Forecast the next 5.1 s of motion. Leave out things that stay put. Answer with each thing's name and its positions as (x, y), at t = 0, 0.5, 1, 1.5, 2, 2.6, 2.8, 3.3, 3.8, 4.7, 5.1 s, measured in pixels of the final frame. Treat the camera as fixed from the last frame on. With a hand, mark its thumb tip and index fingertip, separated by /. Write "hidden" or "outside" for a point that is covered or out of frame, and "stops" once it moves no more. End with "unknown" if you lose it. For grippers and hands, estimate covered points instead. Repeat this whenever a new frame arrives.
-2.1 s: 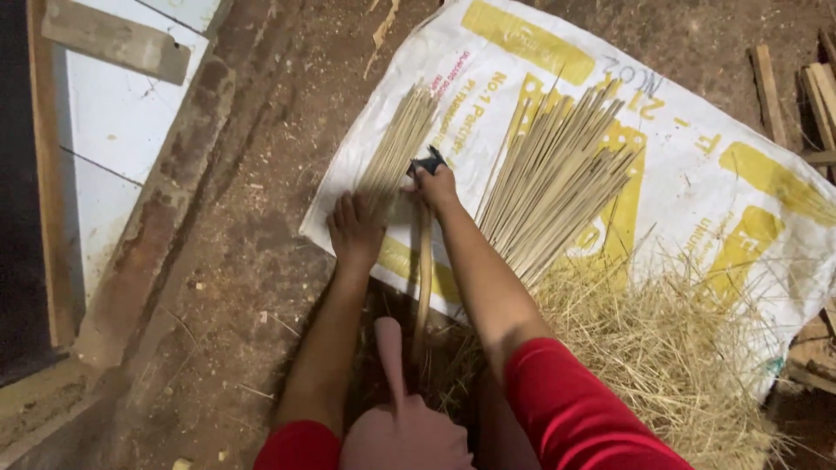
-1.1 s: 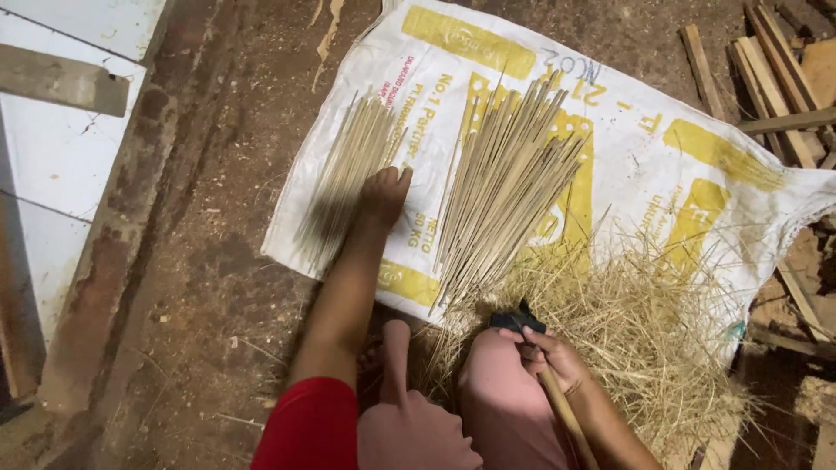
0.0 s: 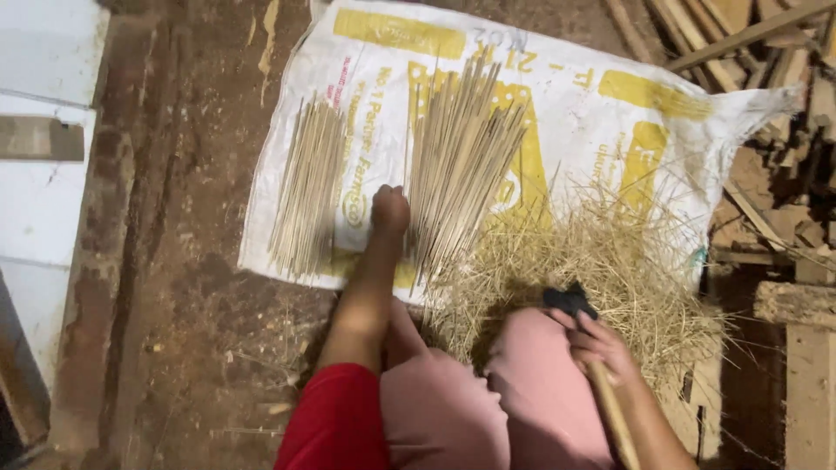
knife with long curved wooden handle: (609, 405) outside outside outside outside outside outside outside outside outside outside
thin bamboo stick: (406, 163) (404, 169) (552, 417) (578, 441) (567, 435) (574, 431) (572, 431) (566, 439) (562, 444) (558, 416) (550, 423)
left hand: (400, 184)/(397, 189) (379, 208)/(379, 208) outside outside outside outside outside outside outside outside/(496, 466) outside
right hand: (581, 310)/(591, 318) (708, 380)/(678, 370) outside (522, 467)/(514, 450) (695, 388)/(706, 400) (593, 372)/(595, 374) (580, 449)/(569, 407) (602, 450)/(594, 405) (588, 443)/(582, 420) outside/(531, 464) (639, 446)/(617, 387)

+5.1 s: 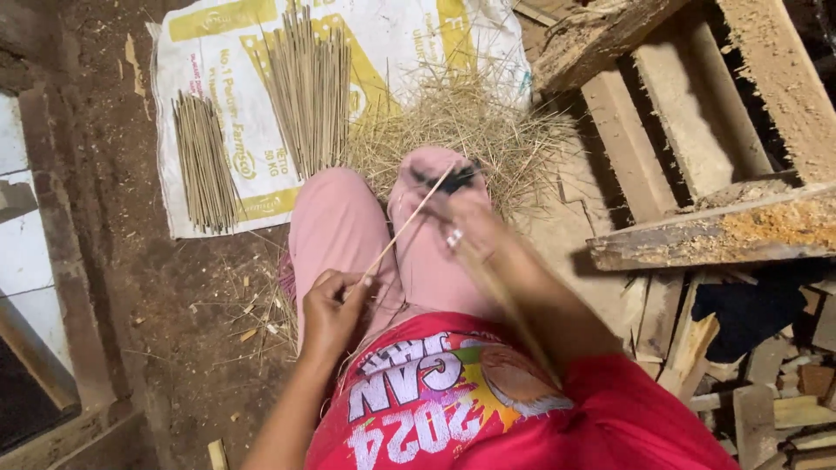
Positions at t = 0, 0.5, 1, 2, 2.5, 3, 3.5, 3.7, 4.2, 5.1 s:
knife with long curved wooden handle: (496, 287) (504, 282) (479, 301) (497, 287) (465, 318) (483, 299) (473, 305) (464, 314) (513, 279) (541, 296)
thin bamboo stick: (404, 226) (408, 228) (409, 232) (389, 246) (357, 285) (365, 283) (345, 310) (341, 311) (271, 253) (455, 220)
left hand: (370, 286)/(366, 283) (369, 285)/(367, 281) (374, 278)/(370, 280) (362, 282)/(356, 266) (374, 274)/(374, 274) (373, 279)/(374, 278) (374, 278)/(373, 279) (374, 275)/(370, 281) (284, 246)/(315, 264) (330, 205)/(294, 163)
right hand: (426, 192)/(415, 168) (433, 198)/(440, 177) (411, 224)/(395, 200) (436, 197)/(433, 193) (388, 256)/(386, 248) (413, 220)/(415, 210) (407, 236)/(407, 229) (389, 260)/(392, 256) (472, 192)/(472, 186) (512, 210)/(510, 205)

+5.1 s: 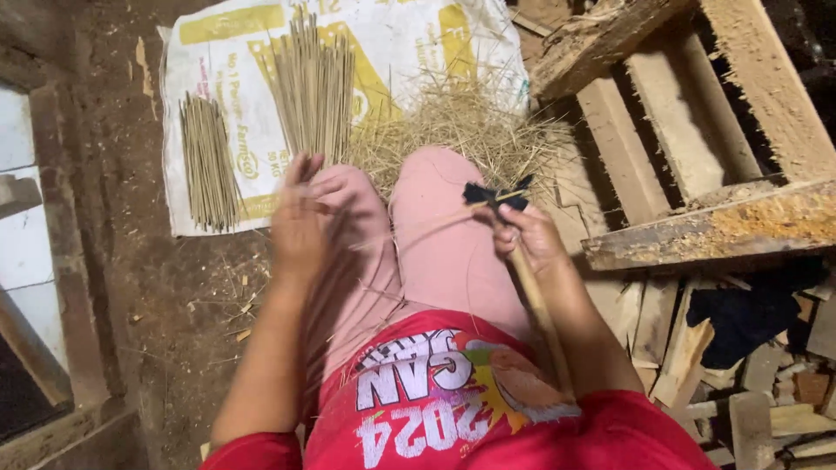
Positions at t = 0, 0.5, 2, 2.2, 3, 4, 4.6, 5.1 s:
knife with long curved wooden handle: (534, 294) (472, 305) (509, 269) (471, 313) (503, 273) (466, 308) (491, 285) (513, 267)
thin bamboo stick: (451, 219) (442, 211) (410, 230) (411, 230) (410, 233) (405, 237) (393, 242) (394, 245)
left hand: (331, 197)/(298, 156) (404, 254)/(401, 254) (371, 279)/(378, 277) (377, 277)/(381, 274) (371, 290)/(382, 278) (377, 278)/(379, 275) (365, 282)/(365, 278) (363, 284)/(364, 284)
right hand: (506, 209)/(504, 205) (420, 244)/(420, 239) (452, 176)/(452, 169) (405, 249)/(403, 242) (453, 173)/(454, 173) (397, 255)/(395, 249) (421, 207)/(422, 195) (455, 175)/(455, 170)

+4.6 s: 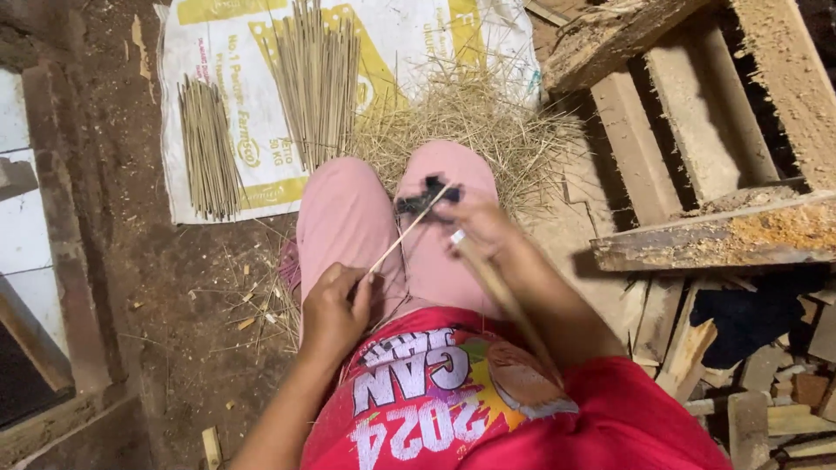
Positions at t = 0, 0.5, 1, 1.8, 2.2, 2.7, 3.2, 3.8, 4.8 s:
knife with long curved wooden handle: (498, 289) (521, 271) (492, 288) (372, 205) (337, 201) (333, 204) (379, 142) (410, 144) (451, 267)
thin bamboo stick: (398, 240) (399, 244) (395, 236) (243, 176) (228, 250) (221, 172) hidden hidden hidden
thin bamboo stick: hidden hidden hidden hidden hidden hidden (271, 135) (262, 137) (360, 191)
left hand: (368, 282)/(368, 277) (366, 285)/(367, 284) (359, 274)/(358, 273) (231, 258)/(228, 246) (215, 248)/(218, 246) (233, 200)/(229, 205) (300, 182)/(290, 175) (288, 180)/(289, 188) (298, 282)/(304, 271)
right hand: (429, 206)/(430, 193) (465, 173)/(466, 168) (430, 207)/(428, 203) (265, 129)/(264, 125) (264, 151)/(267, 150) (279, 175)/(281, 176) (323, 72)/(327, 71) (350, 42)/(348, 37) (383, 167)/(377, 157)

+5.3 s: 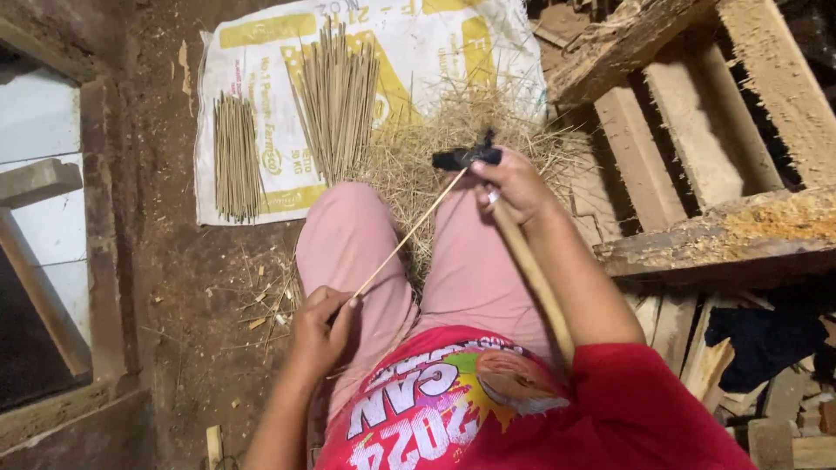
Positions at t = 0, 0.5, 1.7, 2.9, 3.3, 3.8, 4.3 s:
knife with long curved wooden handle: (528, 264) (511, 270) (478, 281) (518, 252) (474, 284) (476, 280) (469, 287)
thin bamboo stick: (406, 236) (397, 216) (420, 204) stops
left hand: (352, 303)/(356, 298) (358, 273)/(363, 268) (375, 262)/(383, 265) (370, 260)/(371, 260) (376, 249)/(376, 247) stops
right hand: (473, 162)/(477, 153) (465, 178)/(462, 172) (414, 214)/(413, 209) (466, 160)/(460, 153) (417, 219)/(414, 214) (418, 214)/(415, 207) (413, 222)/(410, 215)

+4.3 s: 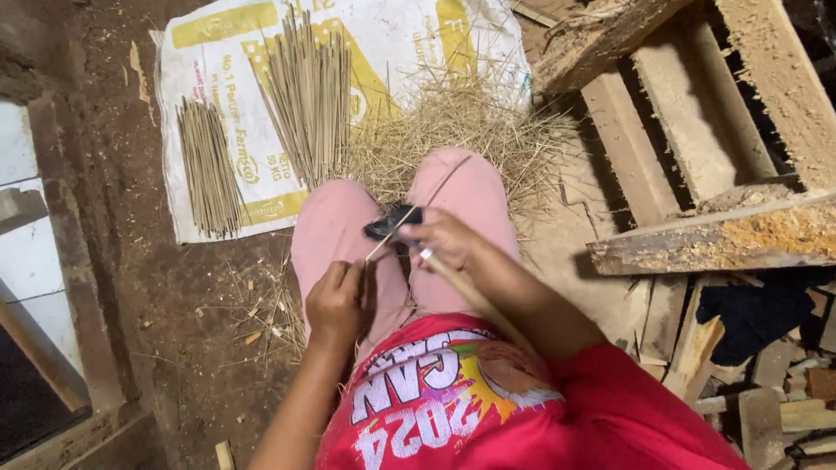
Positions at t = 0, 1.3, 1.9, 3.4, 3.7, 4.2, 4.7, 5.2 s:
knife with long curved wooden handle: (470, 294) (478, 305) (517, 283) (467, 313) (502, 284) (506, 289) (469, 322) (467, 323)
thin bamboo stick: (408, 215) (377, 286) (195, 285) (404, 232) (401, 238) stops
left hand: (365, 266)/(363, 265) (378, 288)/(380, 293) (270, 273)/(290, 277) (371, 286)/(374, 284) (367, 292)/(371, 291) (370, 298)/(380, 284) stops
right hand: (405, 229)/(401, 220) (409, 240)/(407, 226) (477, 190)/(464, 186) (395, 254)/(390, 244) (439, 177)/(439, 163) (425, 200)/(436, 161) (377, 262)/(377, 247) (402, 256)/(401, 252)

